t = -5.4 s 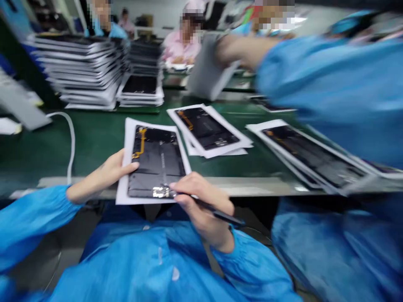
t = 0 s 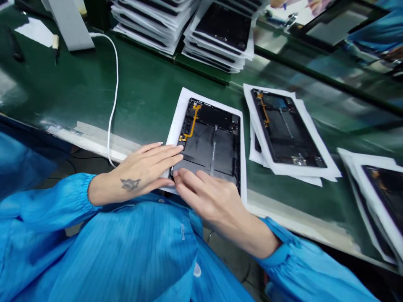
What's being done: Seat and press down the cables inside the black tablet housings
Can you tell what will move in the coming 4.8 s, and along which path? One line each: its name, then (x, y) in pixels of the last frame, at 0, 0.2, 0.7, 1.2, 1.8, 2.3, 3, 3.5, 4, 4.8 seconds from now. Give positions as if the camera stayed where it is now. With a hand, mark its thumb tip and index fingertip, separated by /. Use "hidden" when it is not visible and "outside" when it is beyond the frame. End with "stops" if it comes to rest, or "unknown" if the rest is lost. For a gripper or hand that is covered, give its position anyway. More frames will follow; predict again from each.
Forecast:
black tablet housing on white sheet: (208, 147) (208, 148) (209, 147) (208, 149) (209, 150) (208, 147) (209, 147) (209, 148) (208, 151) (221, 83)
black tweezers: hidden hidden hidden (271, 228) (201, 218) (218, 193) (217, 196) (234, 212) (199, 219) (196, 190)
left hand: (174, 183)/(184, 158) (174, 183)/(185, 159) (175, 182)/(186, 160) (164, 176)/(177, 163) (164, 181)/(178, 175) (171, 188)/(186, 177) (166, 186)/(177, 178) (188, 188)/(193, 181) (170, 189)/(171, 192) (234, 22)/(229, 25)
right hand: (182, 182)/(179, 185) (182, 184)/(178, 182) (179, 188)/(177, 184) (243, 197)/(236, 169) (189, 197)/(189, 191) (196, 181)/(188, 182) (196, 183)/(189, 186) (208, 195)/(199, 194) (196, 200)/(186, 189) (200, 173)/(189, 166)

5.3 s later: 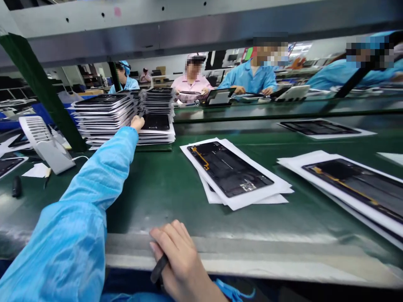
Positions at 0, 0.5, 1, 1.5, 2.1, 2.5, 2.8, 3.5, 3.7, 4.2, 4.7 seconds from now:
black tablet housing on white sheet: (154, 140) (153, 126) stops
black tablet housing on white sheet: (228, 168) (218, 167) (216, 165) (187, 174) (172, 205) stops
black tweezers: (159, 268) (252, 209) (239, 196) (267, 260) (161, 286) (175, 269) (147, 268) (145, 273) (142, 277) (142, 278) (146, 264)
right hand: (159, 243)/(149, 241) (260, 201)/(241, 197) (252, 192)/(241, 196) (237, 241)/(212, 219) (147, 267)/(134, 259) (161, 254)/(145, 244) (148, 243)/(139, 251) (149, 245)/(135, 240) (146, 248)/(134, 244) (142, 251)/(134, 242) (134, 257)/(136, 222)

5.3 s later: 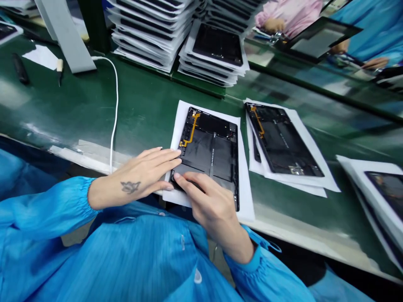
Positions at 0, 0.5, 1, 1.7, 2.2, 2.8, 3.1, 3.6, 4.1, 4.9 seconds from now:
black tablet housing on white sheet: (208, 155) (208, 152) (208, 150) (211, 154) (211, 154) (210, 153) (210, 154) (210, 153) (210, 156) (202, 145)
black tweezers: hidden hidden hidden (241, 252) (218, 243) (216, 195) (212, 195) (239, 209) (235, 222) (180, 191)
left hand: (173, 186)/(183, 162) (173, 186)/(182, 163) (174, 185)/(182, 163) (161, 183)/(182, 179) (160, 182)/(180, 179) (175, 187)/(183, 181) (168, 186)/(179, 183) (175, 185)/(181, 182) (181, 196)/(188, 187) (188, 131)/(175, 147)
right hand: (191, 186)/(175, 176) (182, 187)/(176, 182) (180, 187)/(179, 190) (205, 221)/(195, 199) (201, 208)/(200, 195) (194, 182)/(184, 184) (189, 184)/(180, 186) (213, 194)/(205, 193) (211, 205)/(202, 202) (197, 183)/(183, 185)

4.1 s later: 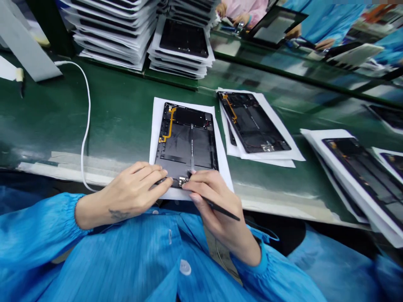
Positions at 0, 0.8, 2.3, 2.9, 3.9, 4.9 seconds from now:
black tablet housing on white sheet: (187, 147) (172, 137) (181, 33) stops
black tablet housing on white sheet: (252, 122) (252, 122) (249, 120) (253, 120) (186, 136) (188, 151)
black tweezers: (213, 204) (161, 185) (263, 157) (256, 165) outside (216, 227)
left hand: (164, 190)/(170, 180) (160, 125)/(154, 143) (232, 146)/(239, 146) (218, 138)/(228, 142) (207, 138)/(188, 130) (158, 170)/(156, 176)
right hand: (192, 192)/(182, 191) (177, 174)/(163, 178) (273, 156)/(260, 156) (274, 157)/(259, 156) outside/(293, 206) (191, 205)/(177, 187)

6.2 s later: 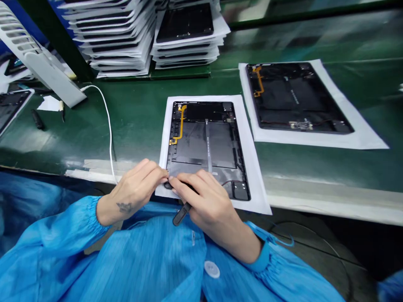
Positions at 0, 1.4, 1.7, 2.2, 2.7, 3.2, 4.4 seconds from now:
black tablet housing on white sheet: (206, 148) (192, 147) (187, 145) (189, 142) (192, 140) (198, 149) (196, 147)
black tweezers: (181, 214) hidden hidden hidden hidden (226, 238) (202, 187)
left hand: (163, 178)/(168, 180) (169, 187)/(174, 161) (167, 186)/(174, 163) (168, 185)/(173, 163) (169, 186)/(174, 163) (153, 183)/(168, 175) (171, 189)/(180, 179)
right hand: (178, 187)/(167, 181) (187, 181)/(170, 176) (182, 183)/(171, 180) (174, 191)/(175, 187) (174, 187)/(174, 188) (203, 231)/(178, 197) (180, 178)/(174, 184)

